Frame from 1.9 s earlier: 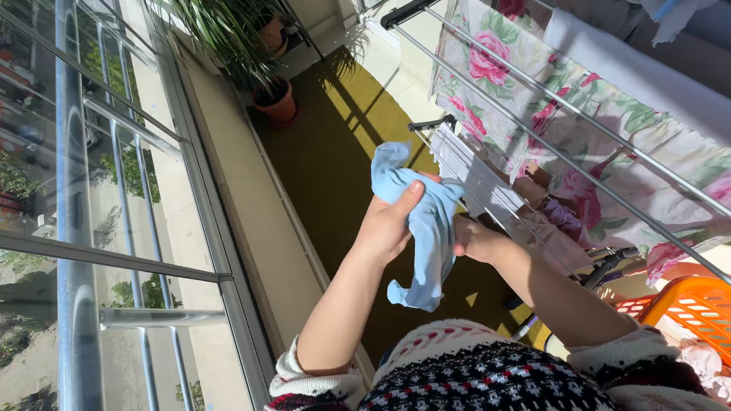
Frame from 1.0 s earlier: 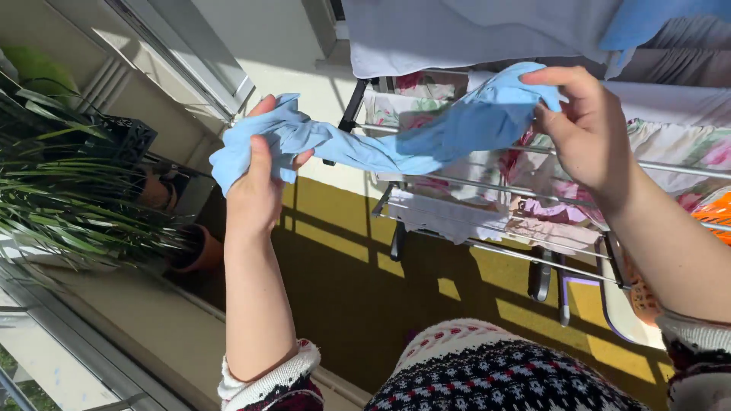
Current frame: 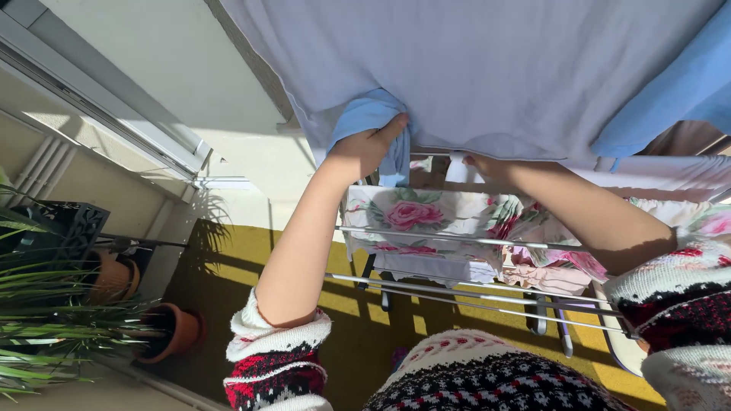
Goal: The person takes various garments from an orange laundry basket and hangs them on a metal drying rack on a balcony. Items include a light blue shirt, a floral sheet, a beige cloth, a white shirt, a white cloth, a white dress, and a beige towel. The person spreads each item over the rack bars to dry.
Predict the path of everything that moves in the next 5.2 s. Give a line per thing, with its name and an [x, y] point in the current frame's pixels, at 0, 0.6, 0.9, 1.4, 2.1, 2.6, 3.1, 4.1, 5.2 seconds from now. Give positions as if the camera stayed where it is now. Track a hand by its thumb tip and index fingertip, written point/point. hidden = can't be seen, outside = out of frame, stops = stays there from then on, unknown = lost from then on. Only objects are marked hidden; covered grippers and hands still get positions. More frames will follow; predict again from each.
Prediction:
light blue shirt: [377, 126] [441, 130] [438, 129] [445, 124] [460, 139] [470, 150] [483, 158] [520, 180] [520, 180]
left hand: [405, 116]/[403, 116] [475, 117]/[482, 96] [436, 146]/[456, 112] [390, 82]/[394, 61] [409, 154]/[410, 107] [432, 122]/[434, 106] [416, 205]/[422, 184] outside/[730, 407] [671, 368]/[669, 355]
right hand: [465, 154]/[466, 141] [455, 161]/[502, 110] [463, 121]/[481, 94] [505, 95]/[505, 65] [517, 130]/[521, 111] [519, 148]/[523, 136] [541, 200]/[530, 180] outside outside

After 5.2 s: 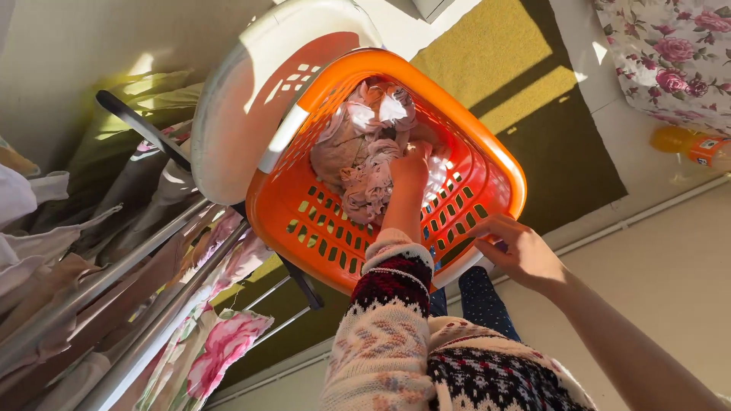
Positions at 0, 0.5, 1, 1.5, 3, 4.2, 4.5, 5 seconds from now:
beige underwear: hidden [377, 201] [365, 277] [363, 280] outside outside outside [142, 322]
left hand: [423, 158]/[420, 143] [384, 213]/[364, 196] [358, 302]/[309, 287] [325, 321]/[317, 321] outside outside outside [105, 351]/[95, 342]
right hand: [479, 243]/[474, 233] [458, 216]/[449, 196] [404, 200]/[402, 197] [377, 189]/[380, 182] outside [191, 386]/[198, 375] [168, 390]/[170, 377] [188, 280]/[199, 268]

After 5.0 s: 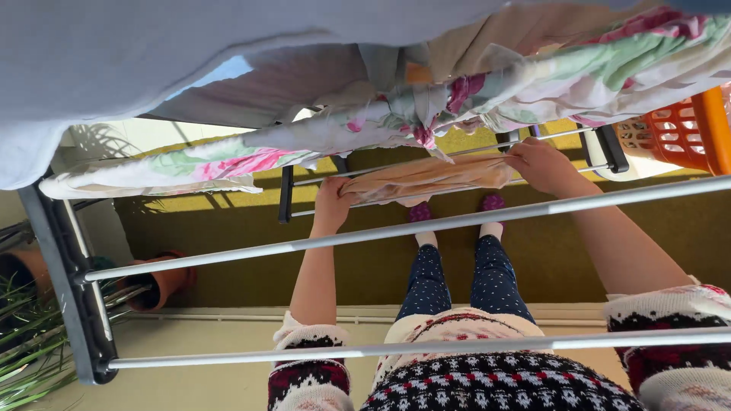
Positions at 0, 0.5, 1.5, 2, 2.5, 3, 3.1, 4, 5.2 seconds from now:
beige underwear: [425, 180] [417, 175] [348, 174] [325, 174] [306, 194] stops
beige underwear: hidden hidden hidden hidden hidden hidden hidden [631, 174] [578, 260]
left hand: [354, 195]/[350, 183] [360, 148]/[352, 138] [324, 183]/[317, 159] [376, 171]/[374, 153] [550, 217]/[566, 195] [640, 190]/[653, 173] [636, 181]/[649, 165] [636, 169]/[621, 172] [479, 352]/[470, 339]
right hand: [507, 159]/[510, 156] [477, 178]/[479, 178] [430, 182]/[422, 161] [456, 187]/[453, 165] [588, 208]/[591, 185] outside outside outside [668, 153]/[650, 141]

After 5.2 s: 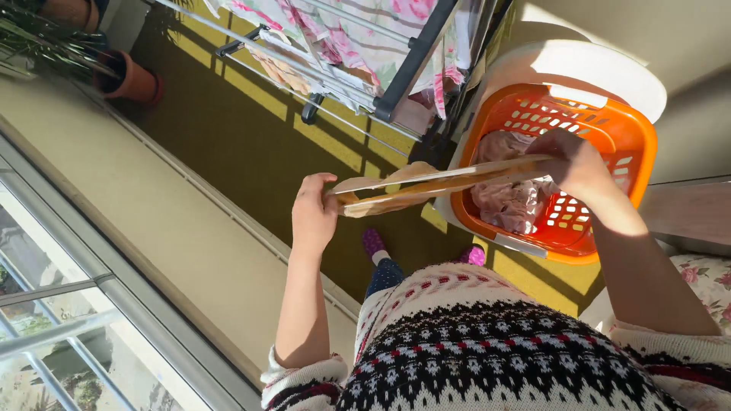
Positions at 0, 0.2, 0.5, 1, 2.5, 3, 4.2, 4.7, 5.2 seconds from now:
beige underwear: [434, 186] [364, 214] [284, 194] [266, 165] [376, 90] hidden [295, 65] stops
left hand: [328, 196]/[328, 182] [306, 213]/[309, 206] [246, 198]/[250, 178] [246, 150]/[244, 140] [356, 105]/[359, 93] [373, 101]/[379, 84] [453, 181]/[464, 170] [518, 223]/[524, 216] [535, 220]/[526, 207]
right hand: [540, 159]/[539, 149] [450, 184]/[438, 169] [363, 154]/[349, 142] [358, 121]/[341, 108] [444, 130]/[451, 129] [455, 138]/[466, 133] [464, 189]/[484, 173] [557, 270]/[574, 257] [585, 292]/[595, 276]

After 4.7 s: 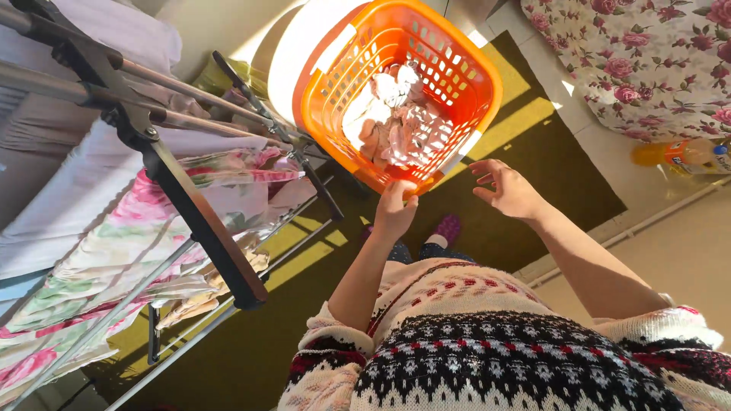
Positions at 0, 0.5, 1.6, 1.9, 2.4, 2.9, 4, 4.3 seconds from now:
white underwear: hidden [422, 138] [308, 245] outside outside outside outside outside
left hand: [415, 196]/[412, 186] [431, 148]/[416, 145] [232, 264]/[217, 253] outside outside [264, 403]/[259, 399] outside outside
right hand: [476, 193]/[473, 169] [508, 185]/[500, 164] [369, 109]/[367, 106] [285, 262]/[259, 242] [245, 320]/[232, 302] [198, 372]/[210, 360] [257, 326]/[224, 312] [252, 276]/[249, 271]

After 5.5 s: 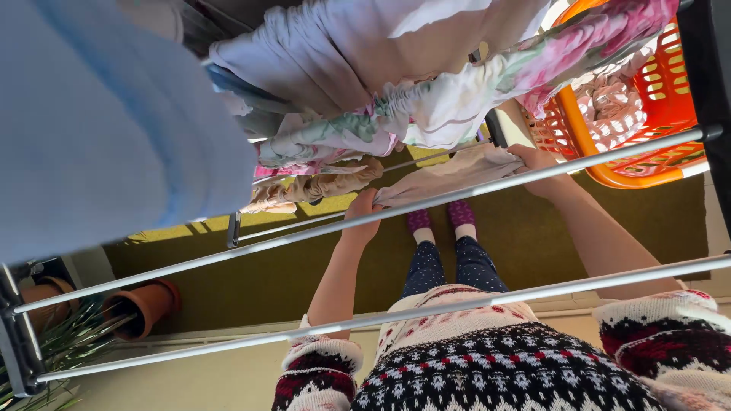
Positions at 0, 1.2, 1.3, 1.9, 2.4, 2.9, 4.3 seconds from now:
white underwear: [448, 177] [455, 146] stops
white underwear: hidden hidden hidden [586, 133] [576, 131] [729, 132] [247, 358]
left hand: [380, 202]/[377, 195] [421, 180]/[423, 168] [454, 195]/[459, 180] [601, 168]/[608, 153] [604, 177]/[603, 161] [710, 167]/[698, 136] outside
right hand: [514, 170]/[507, 158] [496, 181]/[499, 158] [506, 185]/[509, 163] [602, 144]/[594, 136] [589, 149]/[583, 143] outside [268, 233]/[256, 220]

